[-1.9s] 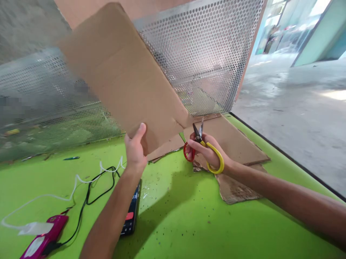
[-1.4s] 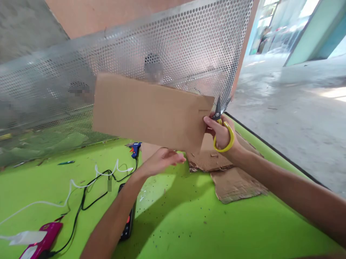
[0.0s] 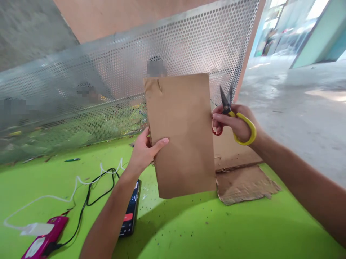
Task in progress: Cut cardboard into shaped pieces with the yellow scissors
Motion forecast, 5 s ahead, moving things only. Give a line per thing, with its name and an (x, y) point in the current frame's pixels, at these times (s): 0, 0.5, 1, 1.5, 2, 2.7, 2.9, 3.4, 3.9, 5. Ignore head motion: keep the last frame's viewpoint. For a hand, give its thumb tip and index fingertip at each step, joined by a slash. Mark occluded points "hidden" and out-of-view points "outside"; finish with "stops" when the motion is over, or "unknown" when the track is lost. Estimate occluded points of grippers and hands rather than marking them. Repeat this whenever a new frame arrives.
rectangular brown cardboard sheet: (183, 135) (173, 131) (152, 134) (156, 139) (136, 104) (146, 105) (158, 105) (172, 123) (157, 114) (175, 122)
yellow and red handled scissors: (232, 117) (220, 126) (209, 144) (204, 149) (211, 138) (212, 138) (226, 127) (233, 117) (200, 152) (198, 153)
left hand: (168, 139)/(161, 128) (157, 132)/(151, 128) (135, 130)/(126, 123) (141, 134)/(132, 125) (129, 127)/(124, 126) (143, 128)/(135, 126) (131, 126)/(129, 125) (130, 127)/(126, 125) (120, 124)/(111, 126) (141, 127)/(135, 126)
right hand: (209, 116)/(213, 115) (202, 126)/(209, 126) (196, 141)/(200, 143) (190, 148)/(194, 151) (195, 134)/(196, 135) (196, 130)/(197, 133) (210, 119)/(215, 118) (216, 112)/(222, 112) (185, 150)/(192, 156) (184, 151)/(192, 157)

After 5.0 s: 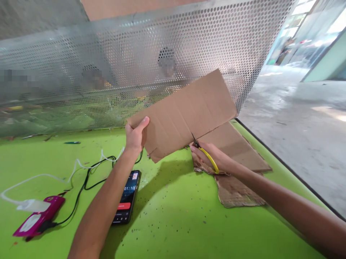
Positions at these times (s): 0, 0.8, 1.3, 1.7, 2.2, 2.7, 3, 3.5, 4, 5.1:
yellow and red handled scissors: (204, 152) (204, 153) (203, 153) (202, 154) (202, 154) (202, 155) (203, 154) (204, 152) (205, 151) (209, 147)
left hand: (149, 117)/(143, 115) (150, 117)/(144, 116) (150, 118)/(144, 115) (148, 116)/(140, 115) (152, 118)/(146, 116) (153, 118)/(147, 116) (153, 118)/(147, 116) (154, 119)/(148, 117) (155, 120)/(150, 118) (157, 122)/(151, 120)
right hand: (190, 147)/(196, 155) (191, 148)/(197, 156) (191, 148)/(197, 155) (190, 149)/(197, 157) (190, 149)/(196, 157) (191, 148)/(197, 157) (191, 147)/(197, 158) (192, 146)/(198, 155) (194, 146)/(200, 154) (198, 144)/(204, 152)

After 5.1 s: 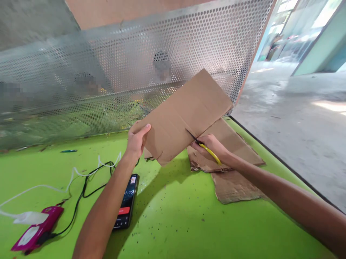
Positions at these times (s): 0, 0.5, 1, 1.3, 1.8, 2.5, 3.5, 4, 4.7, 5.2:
rectangular brown cardboard sheet: (182, 117) (168, 139) (137, 111) (142, 110) (184, 102) (165, 112) (175, 116) stops
yellow and red handled scissors: (203, 146) (204, 160) (210, 142) (203, 139) (243, 115) (222, 127) (202, 143) (200, 145) stops
left hand: (150, 125)/(145, 124) (157, 134)/(157, 127) (130, 118)/(122, 117) (153, 126)/(144, 124) (141, 121)/(143, 120) (142, 123)/(134, 122) (148, 124)/(140, 121) (147, 124)/(139, 121) (149, 124)/(141, 122) (149, 125)/(142, 122)
right hand: (193, 144)/(199, 151) (192, 160)/(197, 165) (199, 148)/(198, 148) (190, 136)/(192, 144) (229, 104)/(234, 109) (208, 119)/(211, 122) (193, 139)/(194, 145) stops

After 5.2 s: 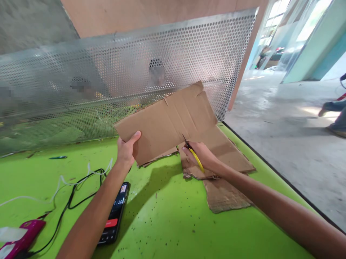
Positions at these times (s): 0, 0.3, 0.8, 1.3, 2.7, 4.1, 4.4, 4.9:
rectangular brown cardboard sheet: (169, 124) (168, 124) (169, 124) (168, 124) (172, 123) (172, 124) (167, 123) (161, 121)
yellow and red handled scissors: (192, 152) (193, 152) (194, 152) (194, 150) (196, 149) (196, 147) (194, 147) (187, 144)
left hand: (141, 132)/(134, 129) (142, 132)/(135, 129) (142, 132)/(135, 129) (141, 132)/(135, 130) (145, 134)/(138, 131) (144, 133)/(138, 131) (140, 131)/(133, 128) (134, 129)/(127, 127)
right hand: (184, 148)/(187, 154) (184, 147)/(189, 153) (185, 146)/(190, 152) (184, 145)/(192, 152) (184, 146)/(192, 153) (184, 144)/(193, 151) (180, 147)/(188, 146) (180, 152)/(184, 143)

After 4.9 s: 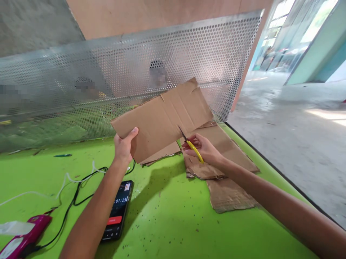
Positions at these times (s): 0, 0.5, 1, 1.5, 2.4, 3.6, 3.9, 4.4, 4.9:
rectangular brown cardboard sheet: (165, 121) (167, 124) (167, 124) (170, 128) (173, 128) (174, 132) (175, 132) (174, 134) (176, 131)
yellow and red handled scissors: (190, 144) (190, 147) (191, 148) (192, 148) (195, 148) (196, 148) stops
left hand: (139, 128)/(131, 126) (140, 129)/(133, 126) (142, 130)/(134, 127) (145, 132)/(139, 128) (148, 133)/(142, 129) (153, 135)/(147, 130) stops
right hand: (184, 152)/(188, 143) (186, 151)/(189, 146) (187, 150)/(188, 146) (187, 150)/(190, 146) (185, 146)/(194, 146) (187, 145)/(196, 145) (188, 144)/(197, 145) (186, 145)/(194, 145) (189, 141)/(198, 144)

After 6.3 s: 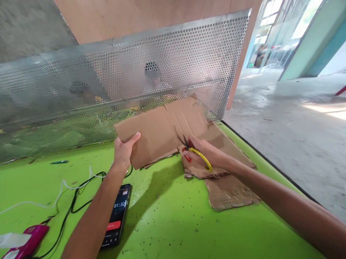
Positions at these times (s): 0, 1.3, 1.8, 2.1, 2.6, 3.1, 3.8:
rectangular brown cardboard sheet: (163, 132) (157, 134) (165, 160) (166, 160) (178, 119) (181, 116) (178, 120)
yellow and red handled scissors: (193, 151) (196, 147) (206, 136) (205, 138) (219, 126) (215, 132) (216, 130)
left hand: (140, 134)/(133, 131) (133, 135)/(125, 132) (139, 148)/(135, 141) (136, 149)/(133, 143) (99, 122)/(124, 125) (156, 153)/(153, 141) (141, 137)/(141, 132)
right hand: (184, 152)/(190, 149) (185, 149)/(190, 145) (194, 136)/(195, 130) (190, 139)/(189, 131) (201, 123)/(203, 119) (199, 126)/(203, 124) (198, 125)/(203, 123)

